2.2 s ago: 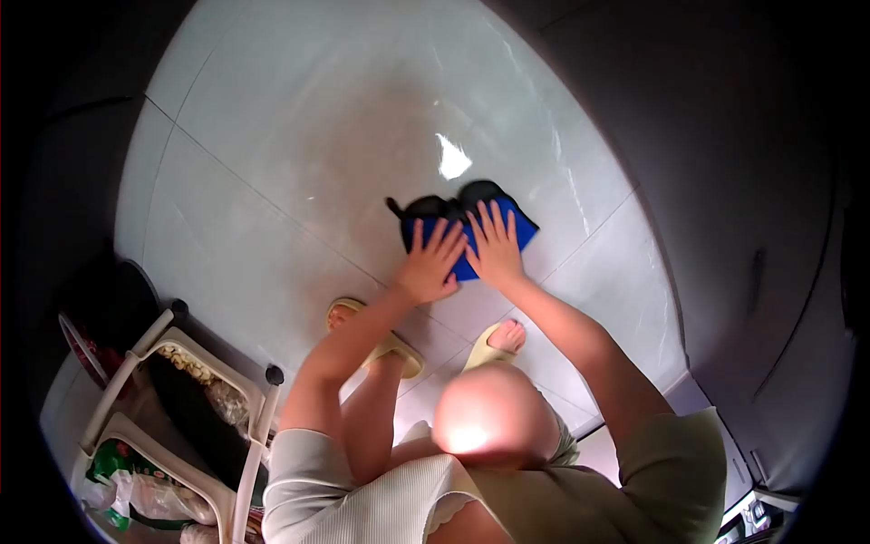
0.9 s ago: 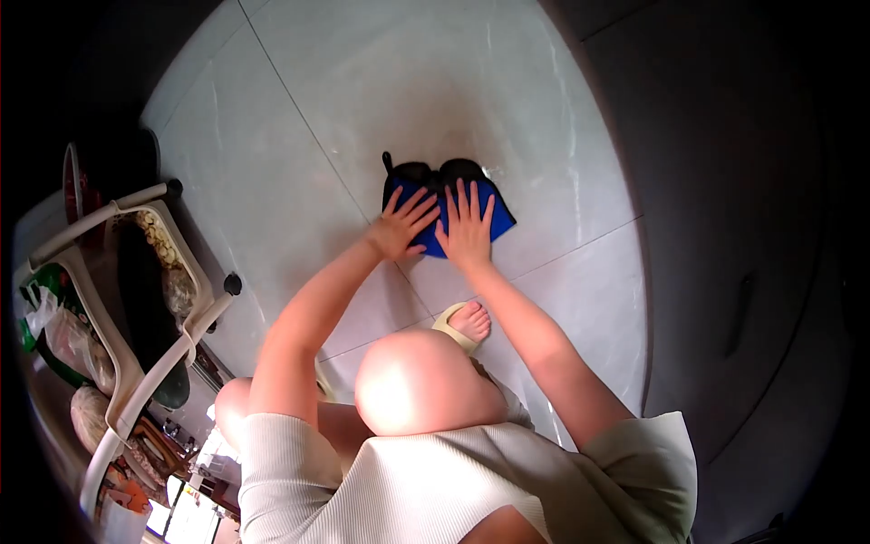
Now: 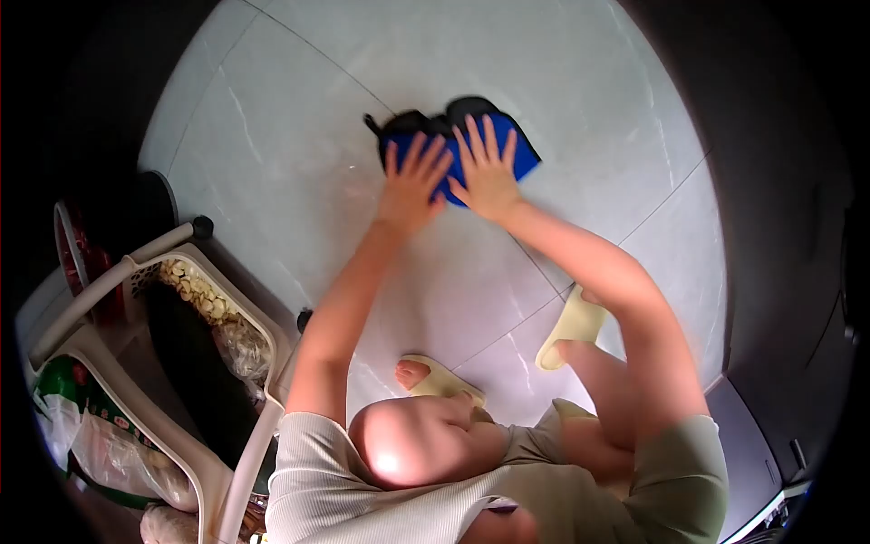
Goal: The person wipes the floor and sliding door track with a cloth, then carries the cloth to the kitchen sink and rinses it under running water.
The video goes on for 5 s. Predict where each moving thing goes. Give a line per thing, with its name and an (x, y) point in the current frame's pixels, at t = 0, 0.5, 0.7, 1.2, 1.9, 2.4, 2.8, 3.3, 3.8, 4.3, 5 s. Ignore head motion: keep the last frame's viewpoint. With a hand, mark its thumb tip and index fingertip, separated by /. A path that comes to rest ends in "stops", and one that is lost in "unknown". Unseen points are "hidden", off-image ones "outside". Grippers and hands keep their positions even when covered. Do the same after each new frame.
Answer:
blue and gray cleaning cloth: (454, 150) (438, 271) (387, 225) (407, 278) (386, 227) (528, 272) (538, 265) (603, 241) (586, 209) (635, 270) (688, 188)
left hand: (440, 194)/(448, 153) (440, 310)/(436, 279) (389, 266)/(381, 231) (428, 313)/(403, 288) (401, 254)/(374, 227) (535, 328)/(529, 292) (526, 322)/(533, 290) (575, 298)/(593, 265) (572, 270)/(578, 234) (606, 324)/(616, 294) (670, 231)/(681, 201)
right hand: (450, 180)/(459, 129) (444, 299)/(441, 264) (388, 251)/(382, 211) (412, 303)/(396, 278) (392, 252)/(378, 219) (520, 280)/(516, 253) (524, 273)/(522, 241) (602, 247)/(617, 211) (570, 209)/(582, 175) (636, 262)/(653, 241) (691, 168)/(705, 157)

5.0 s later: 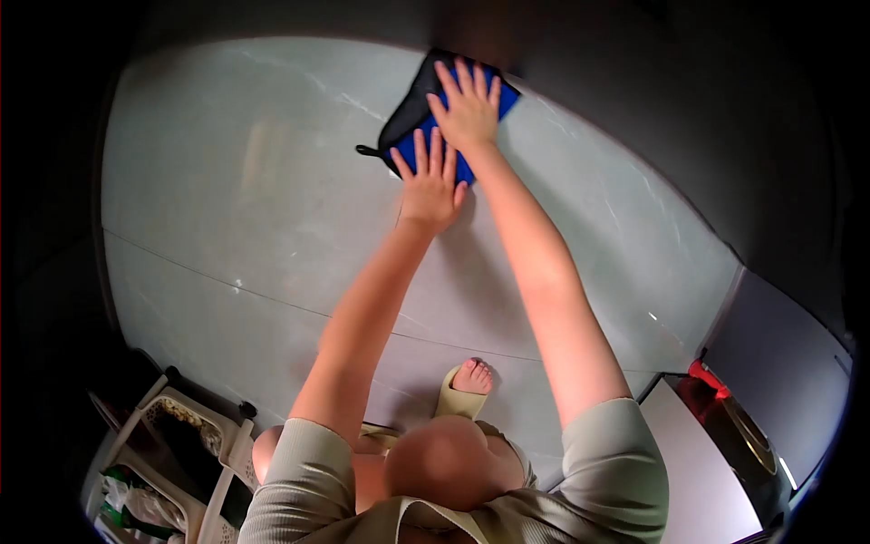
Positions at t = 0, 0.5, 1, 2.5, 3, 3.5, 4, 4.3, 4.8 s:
blue and gray cleaning cloth: (444, 120) (480, 212) (510, 212) (367, 260) (428, 286) (443, 320) (369, 293) (382, 305) (394, 312)
left hand: (463, 184)/(449, 141) (476, 287)/(475, 246) (481, 260)/(504, 236) (373, 320)/(376, 282) (423, 344)/(438, 316) (427, 363)/(444, 343) (359, 336)/(382, 319) (367, 349)/(392, 330) (385, 368)/(402, 342)
right hand: (431, 96)/(440, 65) (465, 204)/(472, 167) (513, 201)/(539, 175) (368, 270)/(346, 241) (432, 297)/(406, 272) (445, 326)/(434, 298) (364, 299)/(344, 273) (367, 314)/(359, 287) (379, 303)/(372, 271)

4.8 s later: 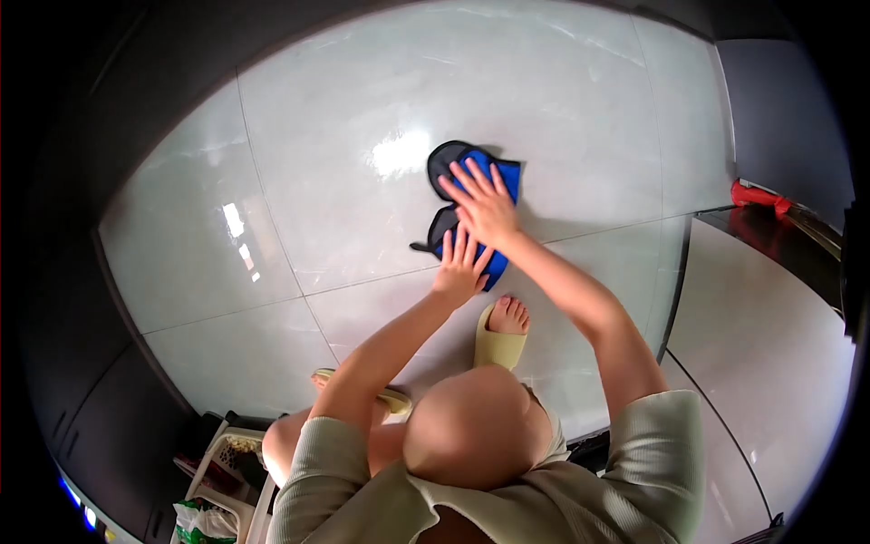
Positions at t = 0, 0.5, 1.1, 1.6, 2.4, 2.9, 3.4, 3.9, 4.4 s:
blue and gray cleaning cloth: (473, 214) (429, 126) (438, 132) (518, 72) (561, 74) (520, 96) (504, 188) (591, 179) (603, 111)
left hand: (486, 278)/(490, 244) (465, 194)/(442, 153) (494, 191)/(462, 155) (532, 147)/(525, 99) (536, 126)/(557, 89) (490, 157)/(506, 115) (500, 263)/(503, 221) (566, 243)/(579, 207) (578, 158)/(594, 123)
right hand: (458, 207)/(442, 178) (402, 120)/(385, 88) (415, 129)/(394, 100) (503, 52)/(509, 24) (551, 61)/(578, 43) (511, 77)/(541, 58) (497, 185)/(496, 146) (584, 168)/(600, 139) (604, 94)/(623, 80)

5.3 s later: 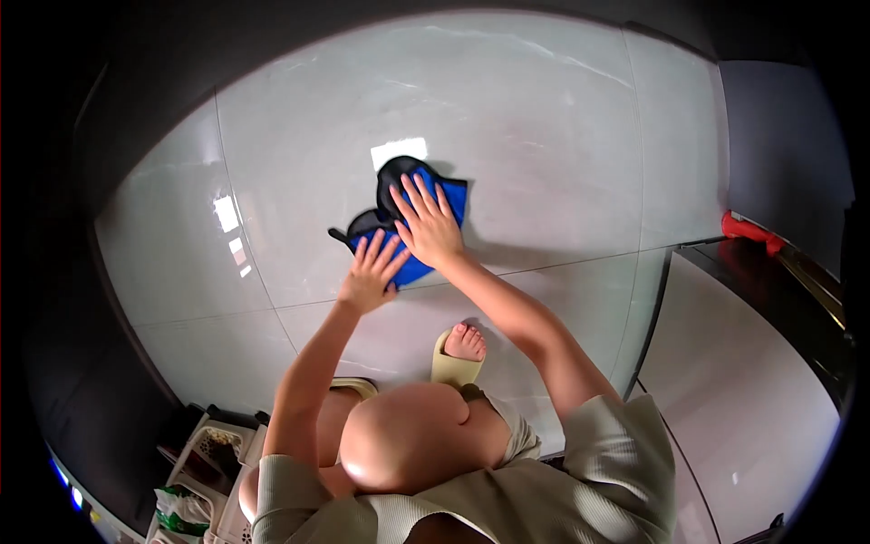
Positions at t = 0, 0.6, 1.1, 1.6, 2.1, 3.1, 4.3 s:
blue and gray cleaning cloth: (406, 223) (376, 223) (395, 263) (394, 251) (379, 213) (405, 158) (505, 100)
left hand: (390, 286)/(407, 250) (365, 286)/(371, 244) (396, 323)/(403, 288) (372, 296)/(391, 272) (364, 275)/(380, 246) (423, 214)/(406, 177) (513, 142)/(489, 91)
right hand: (398, 224)/(394, 188) (365, 217)/(373, 181) (386, 264)/(375, 233) (393, 263)/(394, 224) (371, 213)/(368, 181) (382, 153)/(378, 111) (502, 88)/(506, 48)

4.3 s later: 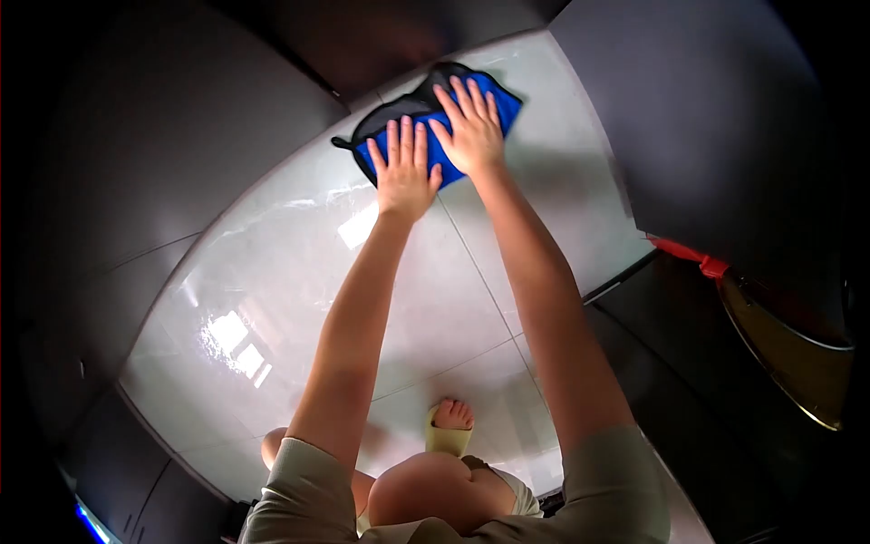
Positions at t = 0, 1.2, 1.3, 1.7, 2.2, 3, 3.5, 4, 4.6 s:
blue and gray cleaning cloth: (434, 132) (514, 234) (521, 223) (530, 233) (524, 252) (366, 295) (340, 332) (299, 347) (327, 393)
left hand: (438, 166)/(421, 124) (494, 284)/(498, 239) (499, 274)/(507, 227) (510, 278)/(519, 235) (502, 287)/(522, 256) (380, 334)/(360, 302) (368, 362)/(339, 337) (324, 371)/(297, 350) (343, 412)/(324, 397)
right hand: (432, 121)/(439, 87) (509, 231)/(537, 201) (516, 219)/(537, 186) (529, 227)/(558, 204) (531, 246)/(560, 227) (360, 299)/(359, 266) (333, 339)/(315, 313) (294, 347)/(278, 325) (326, 397)/(312, 383)

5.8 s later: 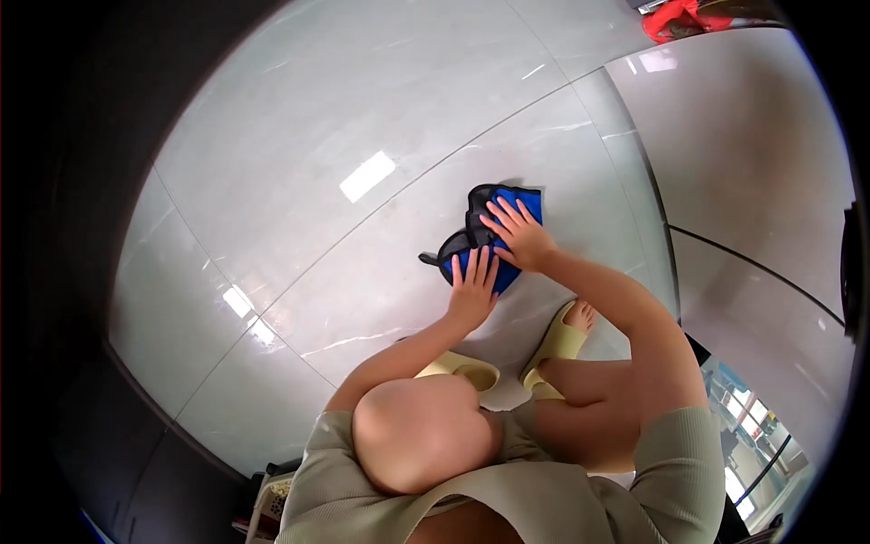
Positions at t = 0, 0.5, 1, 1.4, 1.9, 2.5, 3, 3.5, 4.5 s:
blue and gray cleaning cloth: (492, 241) (432, 137) (543, 190) (544, 121) (556, 145) (608, 211) (541, 165) (505, 187) (432, 216)
left hand: (496, 295)/(494, 257) (443, 204)/(424, 154) (545, 258)/(535, 213) (557, 176)/(539, 134) (560, 205)/(546, 166) (595, 253)/(603, 220) (530, 206)/(529, 165) (494, 237)/(493, 194) (444, 255)/(417, 223)
right hand: (497, 251)/(482, 217) (424, 138)/(417, 103) (540, 195)/(531, 160) (543, 117)/(548, 79) (552, 146)/(558, 106) (610, 206)/(631, 183) (542, 164)/(556, 137) (503, 194)/(507, 158) (433, 225)/(420, 195)

